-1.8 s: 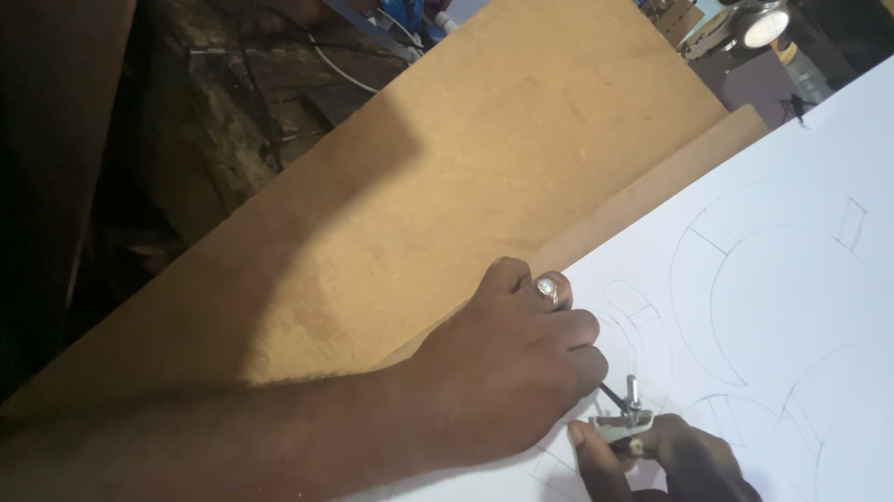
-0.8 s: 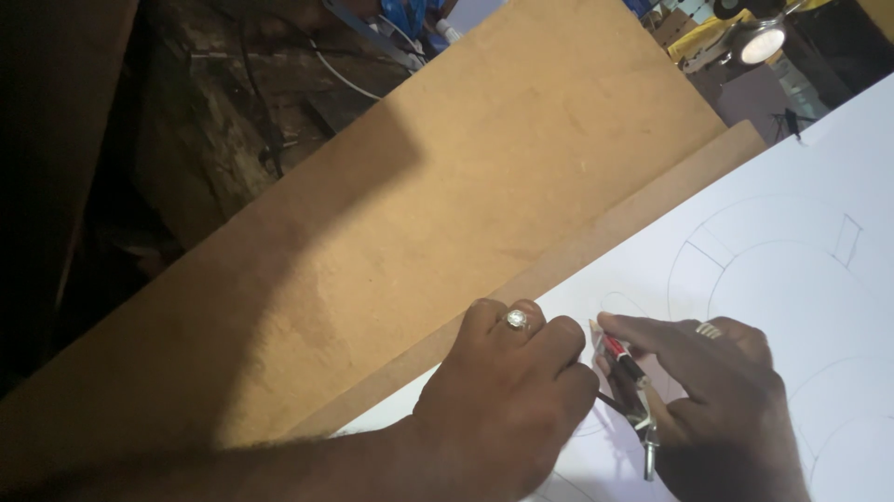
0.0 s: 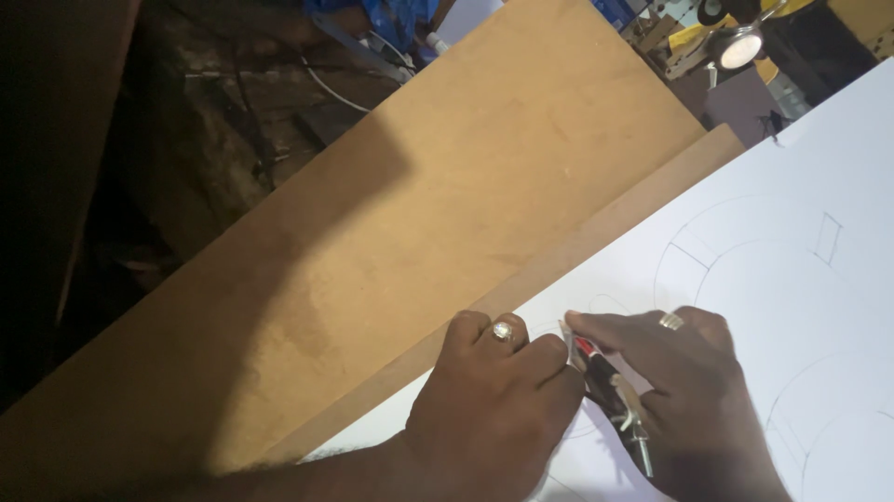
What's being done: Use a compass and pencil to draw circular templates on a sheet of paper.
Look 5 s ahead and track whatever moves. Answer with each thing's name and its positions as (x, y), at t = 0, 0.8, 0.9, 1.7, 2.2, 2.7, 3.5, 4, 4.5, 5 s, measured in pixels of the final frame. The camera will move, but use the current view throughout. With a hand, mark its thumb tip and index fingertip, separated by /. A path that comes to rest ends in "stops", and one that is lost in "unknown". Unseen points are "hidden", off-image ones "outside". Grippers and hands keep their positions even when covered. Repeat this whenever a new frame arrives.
metal compass with red and black pencil: (612, 389) (607, 384) (606, 384) (579, 407) (561, 374) (600, 333) (636, 365) (623, 361) stops
left hand: (561, 406)/(559, 394) (558, 412)/(561, 394) (550, 409)/(554, 395) (466, 436)/(463, 395) stops
right hand: (599, 372)/(582, 326) (616, 421)/(643, 410) (625, 421)/(653, 410) (620, 409)/(605, 394) (606, 383)/(591, 359) (643, 354)/(655, 329) (677, 409)/(695, 399) (656, 396)/(684, 384) (660, 403)/(682, 385) (656, 402)/(677, 386)

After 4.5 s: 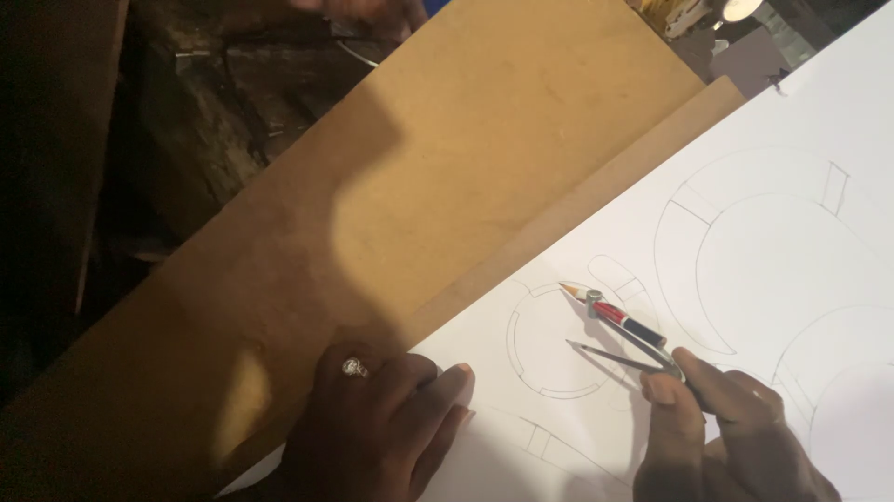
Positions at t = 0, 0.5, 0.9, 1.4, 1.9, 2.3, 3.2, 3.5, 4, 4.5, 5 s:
metal compass with red and black pencil: (630, 339) (630, 342) (629, 342) (629, 341) (617, 336) (563, 353) (560, 350) (577, 326) (611, 327) (622, 346) (616, 368)
left hand: (462, 425)/(460, 376) (461, 421)/(461, 377) (459, 420)/(460, 374) (461, 419)/(463, 373) (463, 427)/(463, 375) (460, 425)/(460, 376) (465, 426)/(462, 380) (464, 424)/(461, 384) (457, 428)/(457, 380) (469, 421)/(471, 380) (591, 402)/(574, 395)
right hand: (667, 386)/(689, 366) (663, 384)/(685, 366) (667, 380)/(690, 366) (670, 373)/(690, 365) (660, 367)/(682, 341) (629, 369)/(623, 346) (619, 353)/(611, 334) (625, 341)/(625, 309) (652, 354)/(678, 341) (639, 402)/(633, 386) (610, 420)/(595, 410)

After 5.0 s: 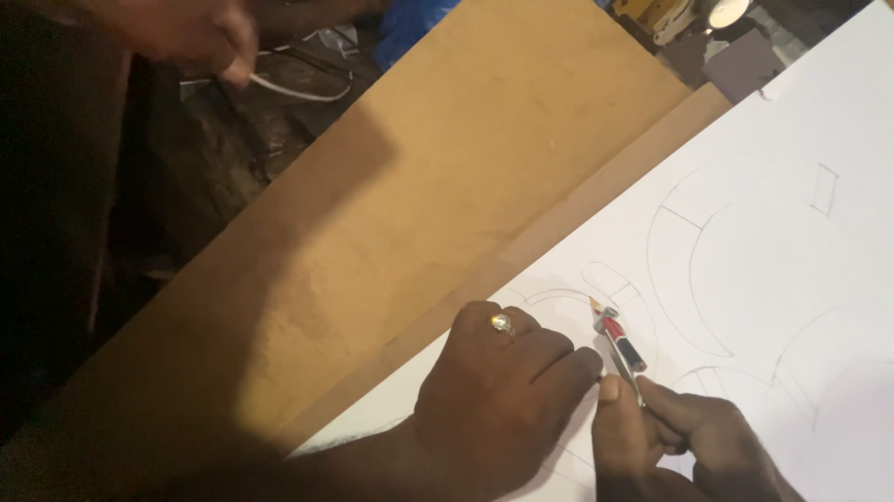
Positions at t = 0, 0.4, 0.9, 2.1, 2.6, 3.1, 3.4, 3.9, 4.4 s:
metal compass with red and black pencil: (619, 357) (625, 386) (627, 383) (639, 367) (629, 416) (557, 459) (577, 413) (612, 322) (610, 325)
left hand: (592, 389)/(575, 381) (589, 393)/(594, 369) (582, 392)/(589, 365) (572, 382)/(570, 383) (569, 420)/(585, 384) (542, 453)/(547, 432) (564, 397)/(558, 394) (593, 332)/(585, 328) (591, 333)/(581, 332)
right hand: (615, 410)/(600, 400) (662, 370)/(657, 334) (633, 355)/(614, 315) (592, 357)/(590, 318) (637, 382)/(629, 360) (565, 496)/(578, 496) (582, 470)/(597, 441) (630, 450)/(632, 438) (621, 453)/(632, 437)

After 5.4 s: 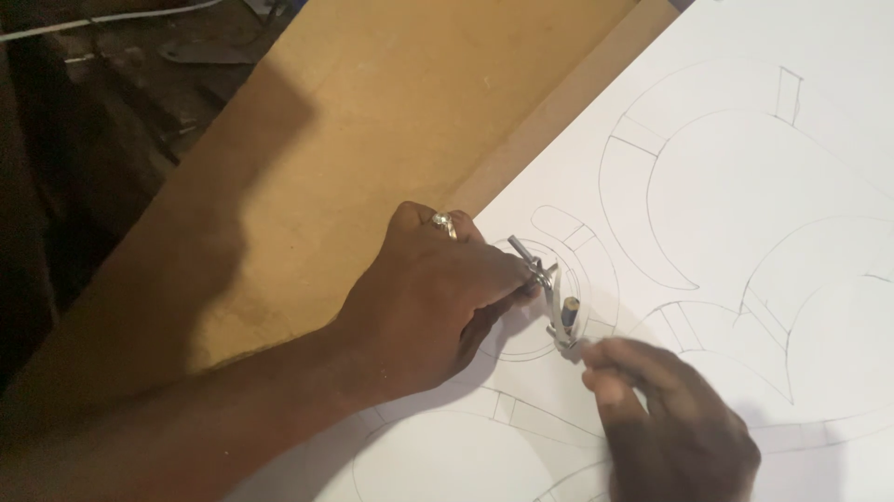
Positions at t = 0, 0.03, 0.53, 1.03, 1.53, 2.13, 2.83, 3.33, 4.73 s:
metal compass with red and black pencil: (550, 298) (552, 300) (563, 312) (570, 320) (565, 326) (561, 336) (551, 348) (554, 353) (580, 324)
left hand: (521, 300)/(516, 301) (521, 302)/(516, 303) (517, 307)/(533, 299) (509, 306)/(539, 305) (506, 299)/(532, 308) (514, 311)/(526, 316) (511, 323)/(518, 333) (518, 327)/(529, 343) (516, 339)/(523, 335)
right hand: (598, 382)/(599, 367) (597, 374)/(601, 361) (563, 366)/(586, 341) (563, 369)/(577, 348) (551, 368)/(567, 352) (545, 378)/(568, 347) (508, 382)/(533, 342) (508, 384)/(533, 341) (602, 350)/(605, 321)

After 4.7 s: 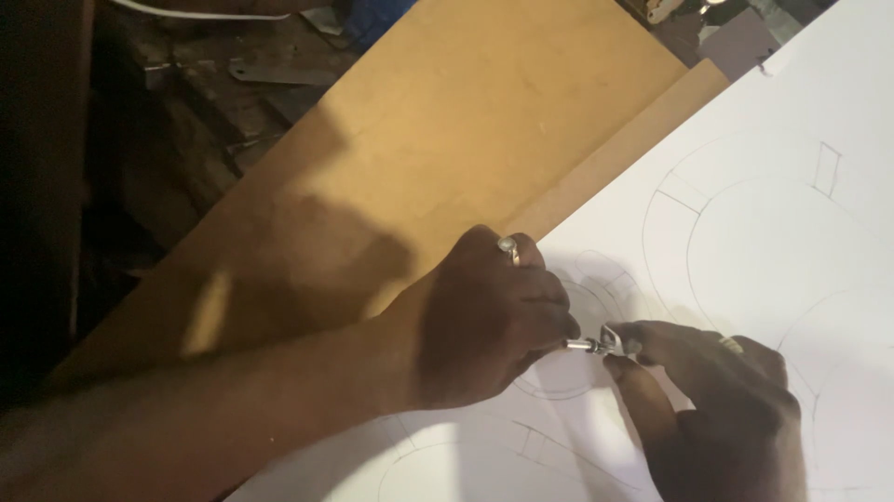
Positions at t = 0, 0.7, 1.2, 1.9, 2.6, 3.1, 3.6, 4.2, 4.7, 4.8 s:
metal compass with red and black pencil: (609, 342) (609, 388) (606, 370) (594, 362) (593, 361) (595, 377) (592, 361) (597, 361) (593, 363) (585, 356)
left hand: (556, 350)/(561, 347) (562, 350)/(559, 357) (552, 356)/(553, 359) (538, 370)/(551, 352) (539, 375)/(532, 367) (538, 373)/(543, 359) (535, 376)/(541, 354) (536, 375)/(541, 362) stops
right hand: (623, 368)/(628, 341) (569, 417)/(578, 395) (594, 407)/(602, 377) (618, 355)/(611, 324) (600, 342)/(595, 306) (612, 382)/(618, 357) (571, 336)/(558, 300) (576, 344)/(583, 303) (609, 350)/(593, 304) (612, 348)/(613, 303)

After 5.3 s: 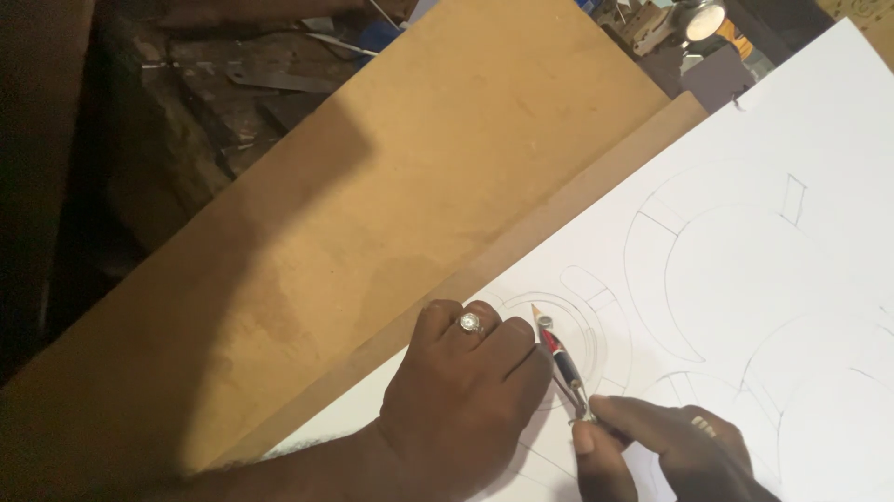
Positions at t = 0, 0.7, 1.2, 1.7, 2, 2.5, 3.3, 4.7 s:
metal compass with red and black pencil: (566, 372) (553, 368) (555, 371) (556, 372) (539, 356) (544, 320) (580, 322) (549, 376)
left hand: (530, 390)/(534, 368) (425, 377)/(425, 349) (429, 374)/(426, 345) (431, 375)/(429, 341) (434, 377)/(430, 344) stops
right hand: (585, 424)/(612, 409) (618, 372)/(608, 359) (615, 375)/(595, 356) (602, 373)/(580, 356) (585, 352)/(576, 337) (593, 326)/(600, 309) (609, 347)/(631, 348) (591, 414)/(592, 422)

